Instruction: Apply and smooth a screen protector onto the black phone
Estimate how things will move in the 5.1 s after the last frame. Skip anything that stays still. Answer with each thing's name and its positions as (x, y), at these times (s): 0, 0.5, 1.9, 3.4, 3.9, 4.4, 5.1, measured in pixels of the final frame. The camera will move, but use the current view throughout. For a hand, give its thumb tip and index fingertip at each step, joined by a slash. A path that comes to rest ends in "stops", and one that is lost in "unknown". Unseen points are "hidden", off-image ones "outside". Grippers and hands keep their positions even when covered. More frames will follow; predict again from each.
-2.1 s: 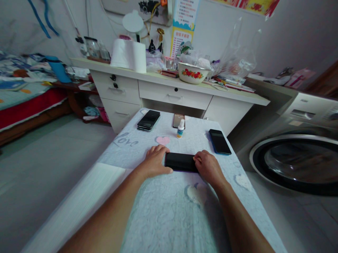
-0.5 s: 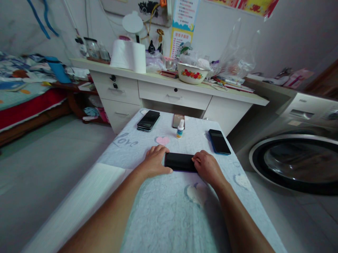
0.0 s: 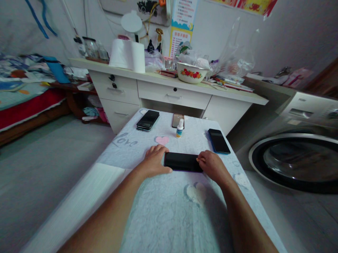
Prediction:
small orange wiping pad: (198, 160) (198, 163) (192, 163) (185, 161) (191, 159) (190, 158) (184, 160)
right hand: (200, 159)/(198, 161) (200, 162)/(199, 165) (194, 162)/(193, 164) (188, 161)/(186, 162) (194, 158)/(192, 160) (192, 158)/(190, 160) (186, 159)/(184, 161)

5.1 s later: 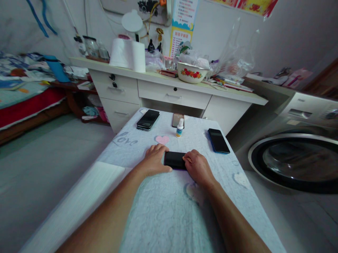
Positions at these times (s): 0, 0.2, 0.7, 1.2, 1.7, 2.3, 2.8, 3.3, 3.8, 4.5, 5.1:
small orange wiping pad: (184, 159) (188, 158) (184, 158) (181, 159) (189, 158) (182, 161) (189, 160) (179, 165) (188, 164) (183, 168) (182, 167)
right hand: (186, 158)/(184, 160) (190, 156)/(188, 159) (186, 157)/(184, 159) (183, 158)/(181, 160) (191, 158)/(189, 160) (184, 161)/(182, 163) (191, 160)/(189, 162) (182, 165)/(179, 168) (190, 163)/(188, 166) (187, 170)/(183, 171) (184, 168)/(181, 170)

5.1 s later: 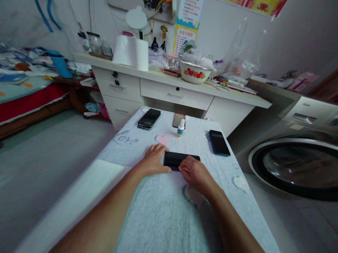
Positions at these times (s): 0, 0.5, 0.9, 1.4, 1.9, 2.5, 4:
small orange wiping pad: (181, 169) (189, 169) (181, 168) (188, 170) (199, 170) (200, 169) (195, 163)
right hand: (184, 169)/(181, 171) (193, 169)/(189, 171) (183, 169)/(180, 172) (192, 170)/(189, 172) (203, 171)/(200, 174) (204, 170)/(202, 172) (197, 162)/(194, 164)

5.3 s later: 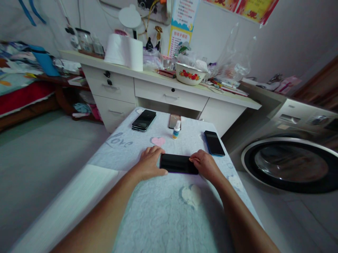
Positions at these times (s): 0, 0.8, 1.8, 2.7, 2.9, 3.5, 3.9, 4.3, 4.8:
small orange wiping pad: (191, 160) (189, 159) (186, 169) (187, 156) (186, 157) (184, 168) (184, 174) (184, 173) (183, 162)
right hand: (193, 160)/(190, 160) (192, 159)/(188, 160) (189, 168)/(185, 171) (189, 156)/(186, 157) (188, 157)/(184, 158) (188, 167)/(184, 169) (188, 174)/(184, 177) (186, 172)/(183, 173) (185, 162)/(182, 163)

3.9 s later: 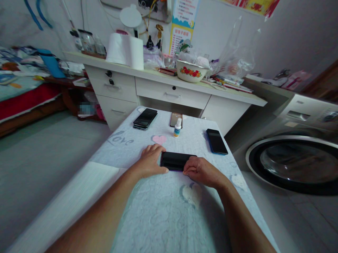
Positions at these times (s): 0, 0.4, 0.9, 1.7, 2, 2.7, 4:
small orange wiping pad: (184, 172) (184, 171) (184, 160) (186, 156) (184, 157) (182, 167) (182, 172)
right hand: (189, 172)/(185, 175) (187, 170)/(184, 171) (186, 159)/(183, 161) (187, 154)/(185, 157) (186, 157)/(183, 158) (186, 166)/(182, 168) (185, 172)/(183, 174)

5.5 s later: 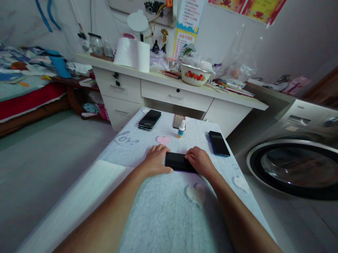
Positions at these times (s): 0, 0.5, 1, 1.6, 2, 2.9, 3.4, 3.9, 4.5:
small orange wiping pad: (186, 157) (186, 156) (183, 163) (180, 171) (181, 173) (182, 167) stops
right hand: (188, 156)/(187, 157) (188, 156)/(185, 158) (186, 162)/(183, 164) (184, 170)/(181, 173) (183, 172)/(180, 174) (185, 167)/(182, 168) (184, 167)/(181, 168) stops

